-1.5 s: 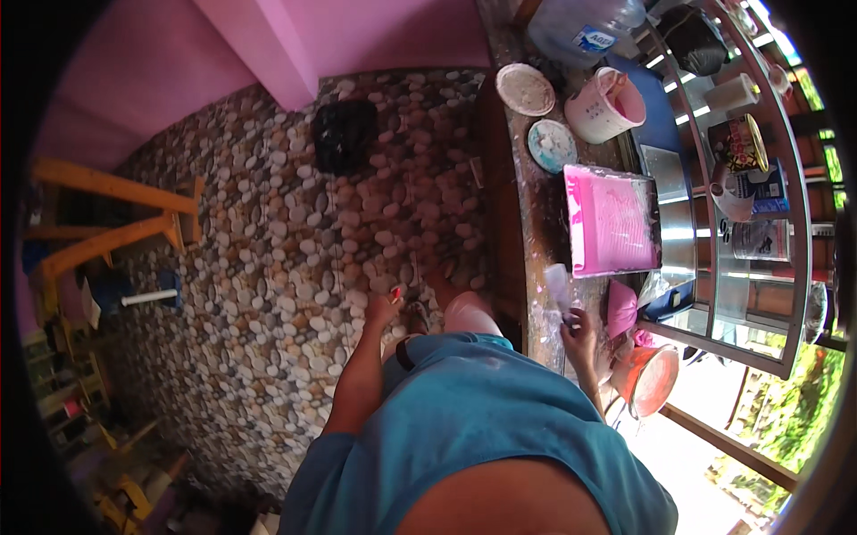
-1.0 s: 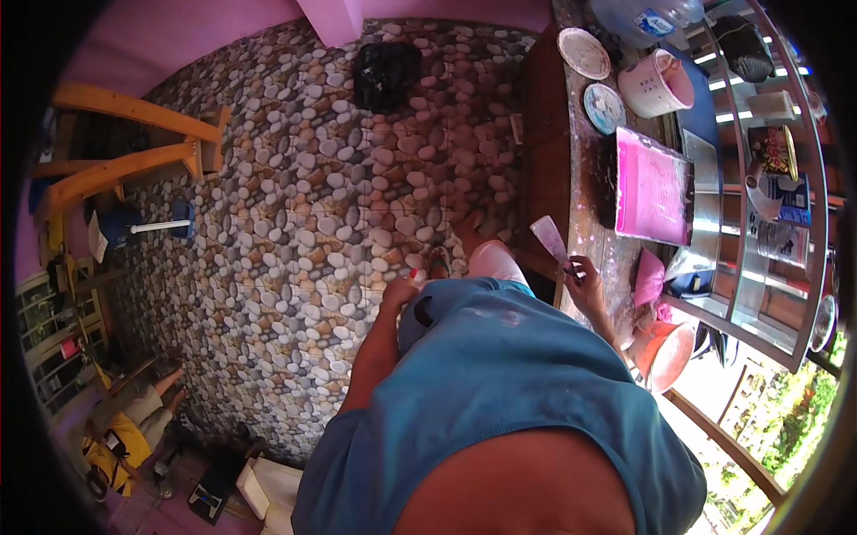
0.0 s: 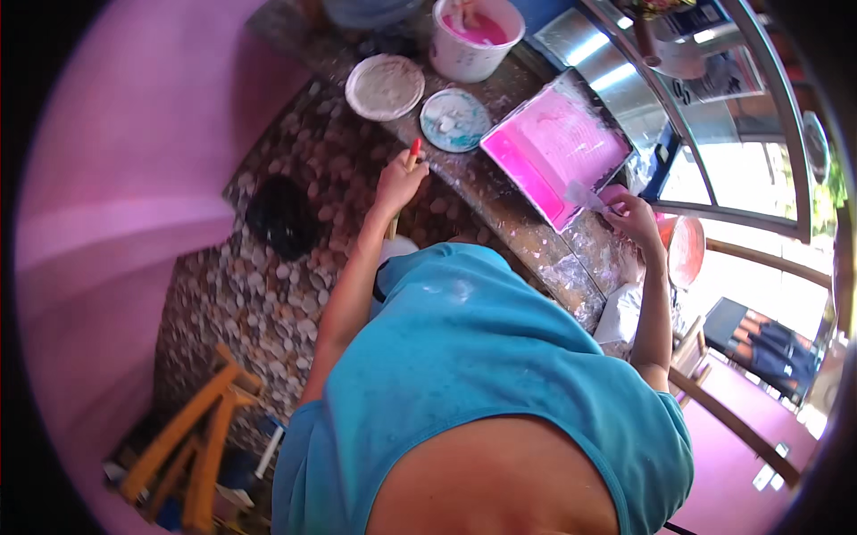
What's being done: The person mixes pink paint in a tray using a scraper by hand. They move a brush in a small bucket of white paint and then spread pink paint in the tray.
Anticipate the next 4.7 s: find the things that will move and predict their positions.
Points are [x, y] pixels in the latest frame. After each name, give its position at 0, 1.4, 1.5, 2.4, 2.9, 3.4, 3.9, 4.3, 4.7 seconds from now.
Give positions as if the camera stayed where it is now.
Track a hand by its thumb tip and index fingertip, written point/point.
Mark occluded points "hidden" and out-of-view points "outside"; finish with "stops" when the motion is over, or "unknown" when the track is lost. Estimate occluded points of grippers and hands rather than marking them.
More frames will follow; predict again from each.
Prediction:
metal scraper with dark handle: [592, 202] [558, 179] [557, 177] [436, 116] [441, 110] [447, 115] [447, 115] [450, 108] [453, 116]
paintbrush with red-tipped wooden handle: [404, 181] [440, 184] [438, 183] [393, 177] [396, 176] [406, 196] [346, 324] [334, 352] [324, 374]
left hand: [427, 165]/[420, 156] [456, 168]/[443, 134] [455, 168]/[441, 134] [413, 171]/[394, 143] [421, 161]/[407, 133] [438, 187]/[430, 186] [368, 313]/[359, 315] [346, 389]/[340, 391] [337, 366]/[332, 366]
right hand: [611, 214]/[612, 205] [590, 199]/[593, 190] [588, 196]/[592, 187] [446, 136]/[447, 118] [434, 153]/[447, 121] [472, 194]/[474, 194] [421, 184]/[432, 170] [432, 133]/[440, 112] [434, 160]/[457, 134]

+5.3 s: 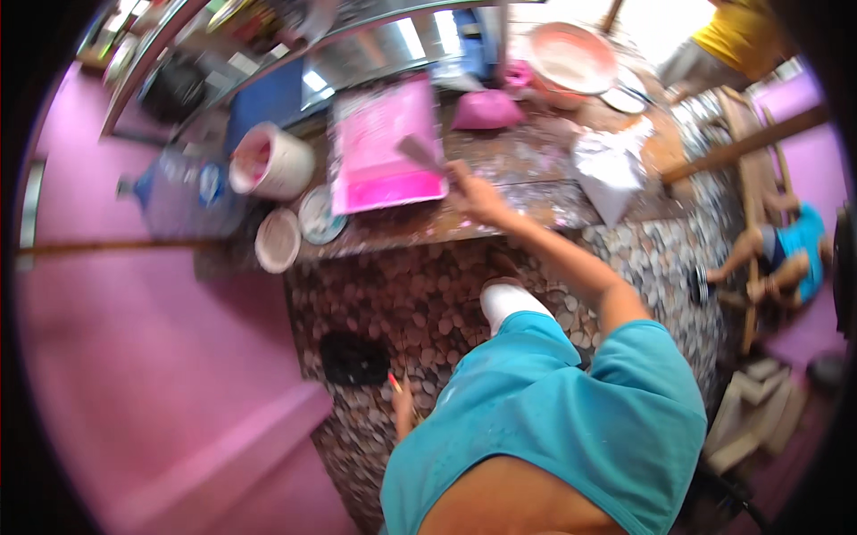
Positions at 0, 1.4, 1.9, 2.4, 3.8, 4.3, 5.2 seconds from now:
metal scraper with dark handle: [431, 162] [393, 184] [412, 180] [381, 187] [439, 171] [432, 173] [441, 180]
paintbrush with red-tipped wooden handle: [402, 397] [347, 248] stops
left hand: [405, 374]/[408, 378] [348, 224]/[351, 220] stops
right hand: [453, 191]/[451, 166] [416, 186]/[410, 186] [436, 175]/[428, 180] [400, 184]/[394, 184] [457, 170]/[452, 170] [451, 168]/[447, 168] [455, 175]/[454, 174]

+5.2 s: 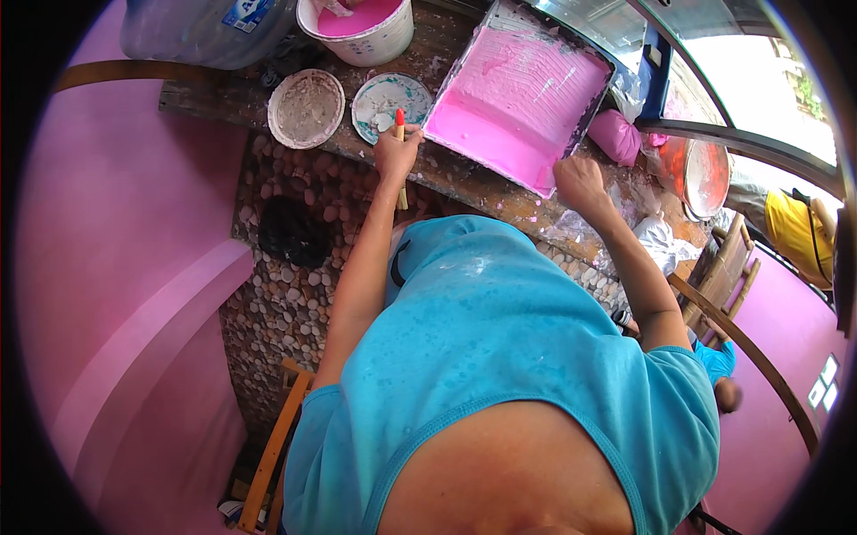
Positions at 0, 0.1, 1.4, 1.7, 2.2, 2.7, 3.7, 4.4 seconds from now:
metal scraper with dark handle: [552, 175] [541, 168] [471, 138] [464, 124] [462, 133] [514, 141] [559, 181] [543, 173]
right hand: [565, 181]/[565, 178] [553, 176]/[549, 173] [489, 149]/[478, 142] [483, 137]/[474, 132] [478, 148]/[472, 142] [536, 155]/[528, 151] [580, 203]/[571, 189] [555, 176]/[555, 173]

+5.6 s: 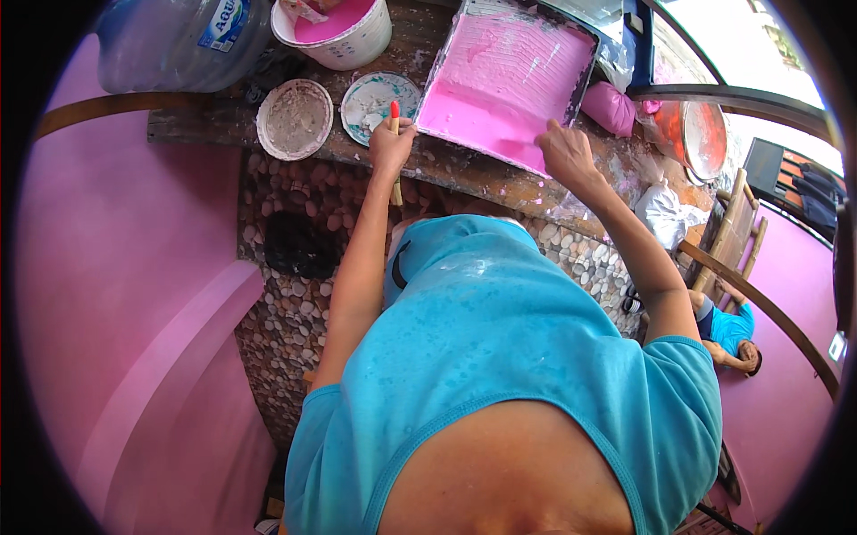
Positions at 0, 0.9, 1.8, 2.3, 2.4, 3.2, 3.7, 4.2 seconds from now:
metal scraper with dark handle: [533, 146] [473, 116] [556, 159] [561, 157] [563, 160] [444, 27] outside outside
paintbrush with red-tipped wooden handle: [395, 150] [397, 149] [399, 151] [404, 148] [404, 149] [332, 263] [359, 218] [395, 116]
left hand: [412, 127]/[406, 125] [416, 126]/[410, 124] [414, 127]/[408, 124] [417, 124]/[410, 123] [417, 124]/[409, 124] [330, 234]/[330, 244] [358, 185]/[361, 191] [412, 83]/[408, 84]
right hand: [549, 145]/[548, 144] [495, 114]/[491, 112] [580, 177]/[573, 166] [586, 176]/[582, 167] [586, 175]/[582, 165] [486, 51]/[475, 29] outside [568, 116]/[566, 108]

